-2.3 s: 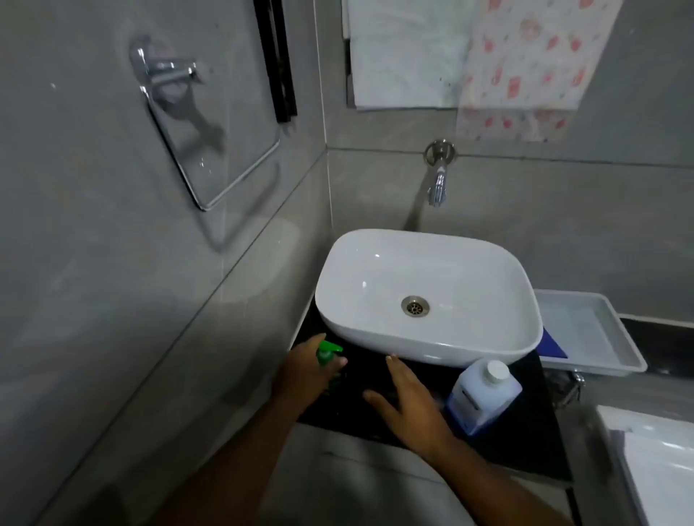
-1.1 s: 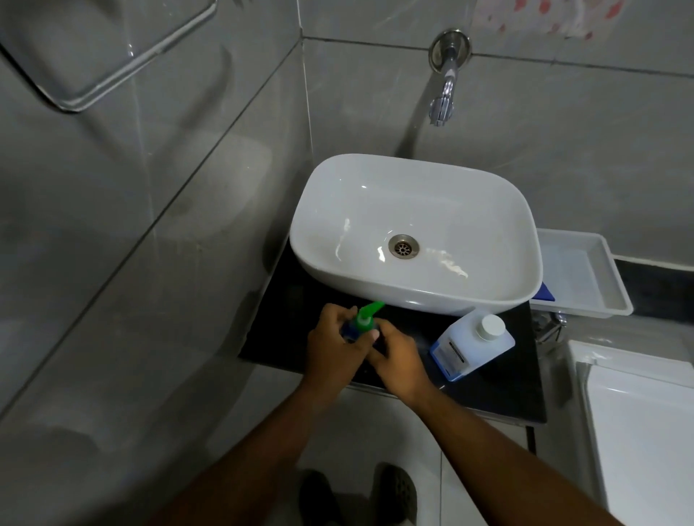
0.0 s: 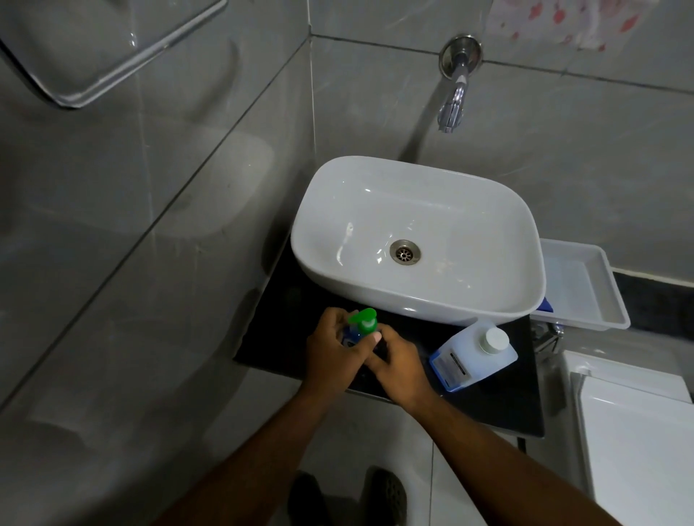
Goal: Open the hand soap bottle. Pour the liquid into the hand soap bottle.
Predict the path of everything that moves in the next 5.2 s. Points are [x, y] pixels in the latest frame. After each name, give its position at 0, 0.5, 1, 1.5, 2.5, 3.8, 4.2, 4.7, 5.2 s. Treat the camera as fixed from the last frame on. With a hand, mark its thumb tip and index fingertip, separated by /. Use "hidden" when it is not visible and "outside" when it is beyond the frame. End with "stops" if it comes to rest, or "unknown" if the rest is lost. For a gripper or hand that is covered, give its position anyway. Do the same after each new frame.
small blue hand soap bottle: [356, 341] [358, 338] [357, 338] [368, 344] [366, 345] [385, 348] stops
green pump top with tube: [365, 323] [368, 320] [366, 321] [371, 305] [312, 267] [298, 311] [294, 320] stops
large translucent soap refill bottle: [472, 358] [472, 358] [472, 358] [472, 358] [472, 358] [472, 358] [472, 358] [488, 358] [486, 368]
left hand: [379, 338]/[360, 318] [378, 336]/[365, 314] [383, 342]/[364, 310] [383, 318]/[364, 297] [326, 258]/[296, 238] [308, 303]/[294, 311] [299, 325]/[281, 323] [496, 335]/[501, 307] [507, 361]/[493, 339]
right hand: [358, 349]/[362, 326] [360, 350]/[363, 325] [359, 351]/[363, 328] [353, 353]/[362, 336] [359, 360]/[369, 340] [382, 380]/[395, 345] [452, 407]/[473, 390] [463, 365]/[498, 337] [464, 377]/[495, 349]

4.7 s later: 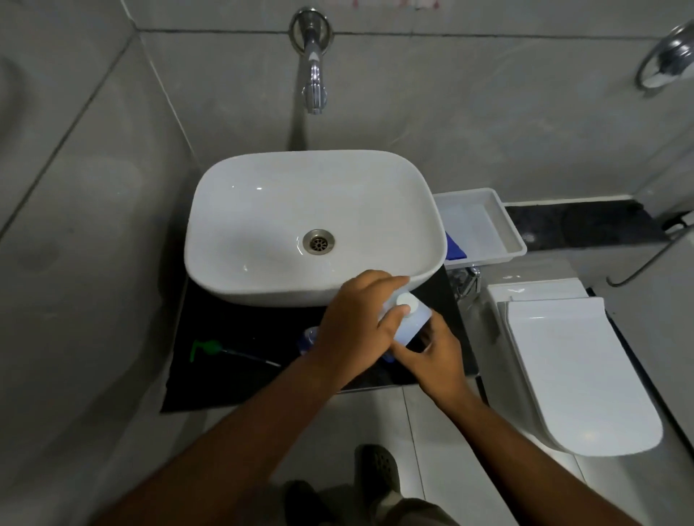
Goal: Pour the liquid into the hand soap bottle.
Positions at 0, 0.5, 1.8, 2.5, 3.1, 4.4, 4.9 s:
large translucent soap refill bottle: [409, 323] [412, 332] [417, 336] [487, 348] [466, 343] [367, 344] [364, 339]
white screw cap: [407, 303] [410, 312] [411, 294] [414, 319] [419, 319] hidden hidden
left hand: [403, 303]/[402, 275] [422, 322]/[407, 305] [416, 308]/[398, 296] [413, 328]/[402, 320] [400, 374]/[385, 361] [336, 363]/[316, 335] [337, 365]/[318, 340]
right hand: [384, 339]/[411, 302] [390, 349]/[413, 312] [400, 359]/[422, 319] [475, 371]/[495, 333] [453, 367]/[475, 330] [359, 377]/[359, 309] [361, 371]/[351, 305]

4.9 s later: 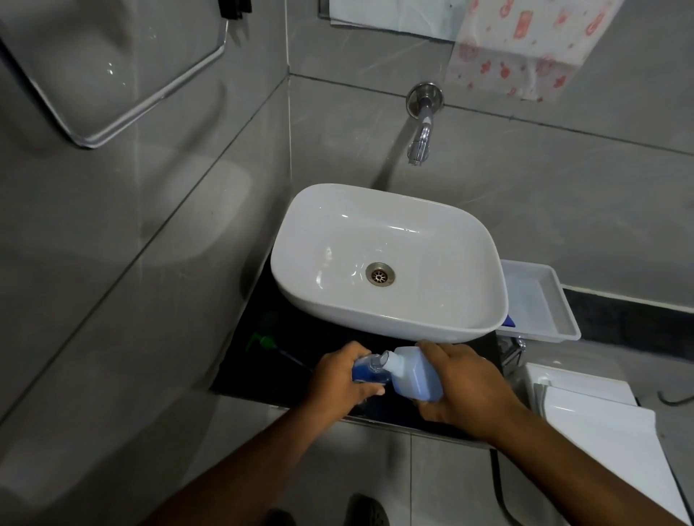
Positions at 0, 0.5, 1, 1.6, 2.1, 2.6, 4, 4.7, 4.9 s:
right hand: [413, 404]/[415, 338] [416, 405]/[415, 337] [419, 402]/[412, 331] [423, 403]/[408, 334] [431, 402]/[411, 337] [430, 403]/[410, 337] [428, 399]/[409, 334] stops

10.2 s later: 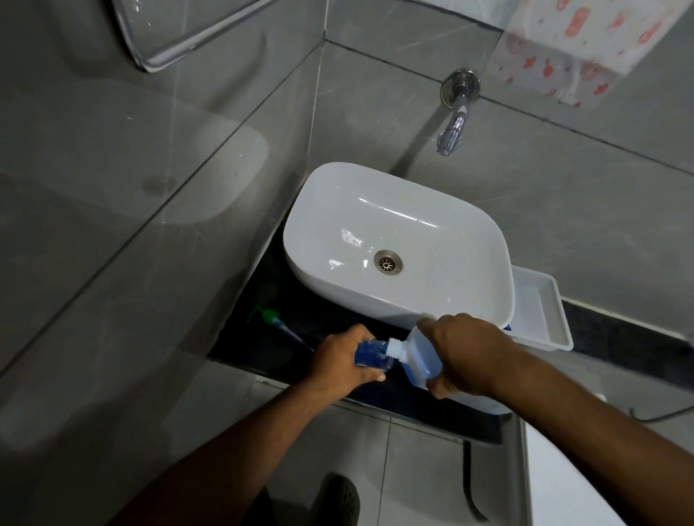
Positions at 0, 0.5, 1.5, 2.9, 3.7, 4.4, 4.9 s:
large translucent soap refill bottle: [430, 362] [430, 362] [431, 362] [430, 363] [433, 380] [432, 370] [432, 370]
right hand: [433, 383]/[419, 329] [434, 386]/[421, 332] [431, 386]/[419, 330] [431, 386]/[419, 331] [413, 388]/[418, 330] [424, 384]/[412, 315] [425, 383]/[413, 319]

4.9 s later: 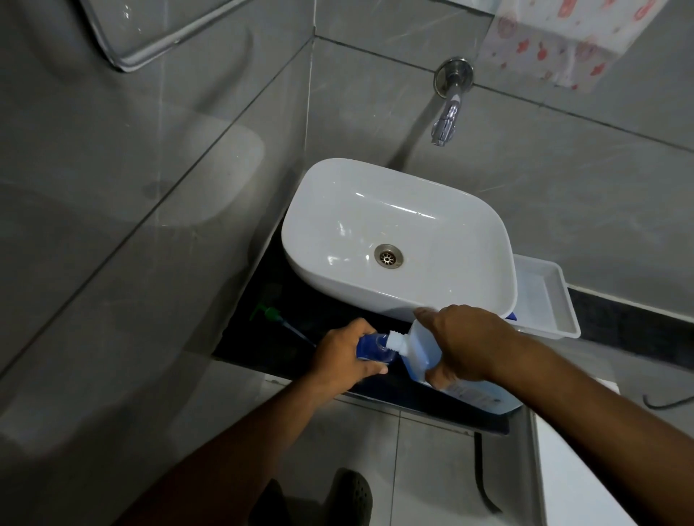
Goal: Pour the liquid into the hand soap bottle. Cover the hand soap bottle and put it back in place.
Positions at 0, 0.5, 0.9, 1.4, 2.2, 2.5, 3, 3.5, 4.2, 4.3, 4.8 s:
green pump top with tube: [279, 319] [279, 319] [279, 319] [279, 319] [279, 319] [279, 319] [279, 319] [277, 316] [358, 269] [370, 280] [382, 331]
large translucent soap refill bottle: [434, 360] [433, 359] [433, 360] [435, 374] [509, 370] stops
left hand: [387, 372]/[376, 342] [387, 371]/[376, 340] [388, 372]/[376, 341] [388, 373]/[377, 343] [383, 375]/[375, 339] [382, 376]/[374, 340] [361, 387]/[344, 327] [286, 293]/[264, 316] [367, 262]/[350, 261] [383, 279]/[366, 271] [385, 345]/[380, 329]
right hand: [426, 374]/[413, 310] [428, 375]/[415, 311] [429, 377]/[415, 314] [424, 386]/[426, 338] [495, 383]/[536, 361] [545, 359]/[613, 326] [371, 368]/[381, 325] [370, 367]/[376, 330] stops

